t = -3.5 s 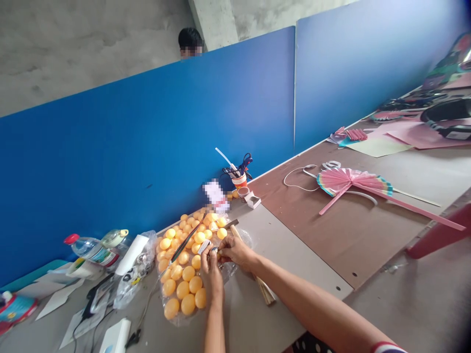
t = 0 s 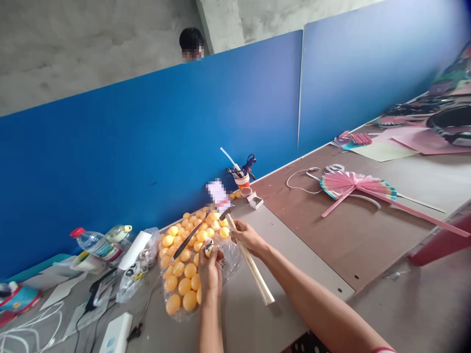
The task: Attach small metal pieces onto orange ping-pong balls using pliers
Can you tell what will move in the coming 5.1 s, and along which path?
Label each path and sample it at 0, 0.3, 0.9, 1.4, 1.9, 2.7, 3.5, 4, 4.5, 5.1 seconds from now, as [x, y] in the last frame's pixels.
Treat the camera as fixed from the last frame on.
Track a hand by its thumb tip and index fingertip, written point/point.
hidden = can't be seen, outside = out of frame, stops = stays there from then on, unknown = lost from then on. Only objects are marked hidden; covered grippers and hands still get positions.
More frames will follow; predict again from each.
hammer with wooden handle: [247, 256] [249, 261] [249, 264] [248, 265] [245, 267] [247, 268] stops
left hand: [216, 245]/[211, 242] [202, 246]/[208, 244] stops
right hand: [231, 234]/[231, 229] [224, 240]/[226, 236] [217, 246]/[226, 245] [218, 255]/[223, 251] [220, 259]/[222, 256] [217, 257]/[221, 255] [218, 254]/[223, 251] [220, 255]/[223, 251] [220, 259]/[223, 256] [220, 247]/[225, 243]

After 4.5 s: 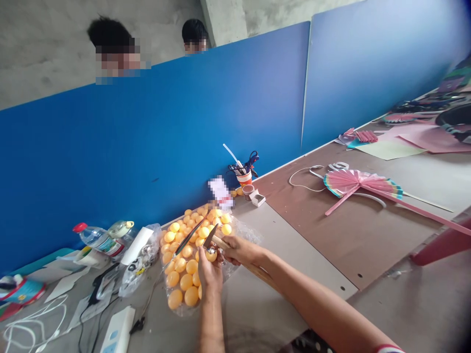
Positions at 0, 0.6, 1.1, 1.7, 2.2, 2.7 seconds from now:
left hand: [202, 242]/[210, 244] [202, 242]/[210, 239] [207, 244]/[212, 241] [198, 244]/[214, 250] [219, 243]/[213, 239] [221, 243]/[212, 241]
right hand: [222, 256]/[225, 253] [222, 244]/[227, 240] stops

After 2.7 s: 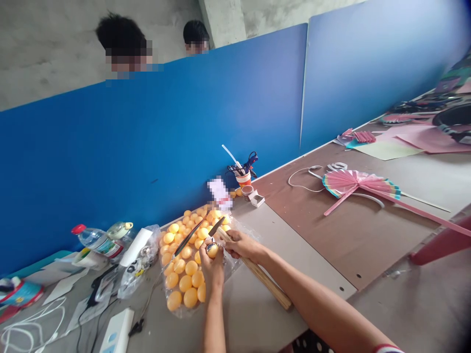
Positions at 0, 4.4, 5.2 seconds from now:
left hand: [220, 243]/[211, 241] [203, 246]/[205, 246] [204, 246]/[207, 246]
right hand: [219, 246]/[226, 243] [223, 260]/[215, 261] [226, 269]/[225, 269]

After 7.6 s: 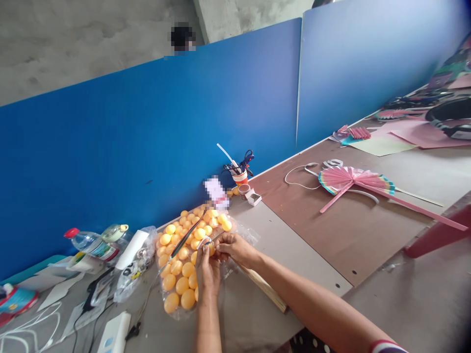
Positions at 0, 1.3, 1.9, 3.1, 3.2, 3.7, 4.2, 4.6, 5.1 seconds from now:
right hand: [215, 251]/[218, 251] [215, 251]/[217, 249] [216, 251]/[218, 248] [217, 253]/[220, 251] [217, 253]/[221, 251] [220, 253]/[223, 252] [218, 247]/[220, 241] [219, 244]/[222, 241] [218, 241]/[222, 240]

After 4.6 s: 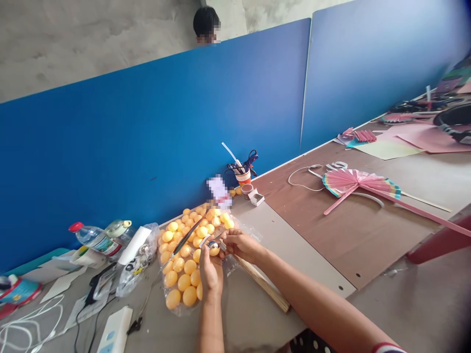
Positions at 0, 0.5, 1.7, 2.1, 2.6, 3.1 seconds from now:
left hand: [206, 242]/[214, 236] [217, 242]/[215, 240] [200, 245]/[212, 241] [219, 244]/[217, 242] [201, 244]/[215, 243] [198, 246]/[215, 243]
right hand: [222, 242]/[225, 239] [221, 239]/[224, 238] [230, 250]/[228, 247] [229, 256]/[228, 248] [230, 253]/[226, 245] [230, 245]/[223, 238]

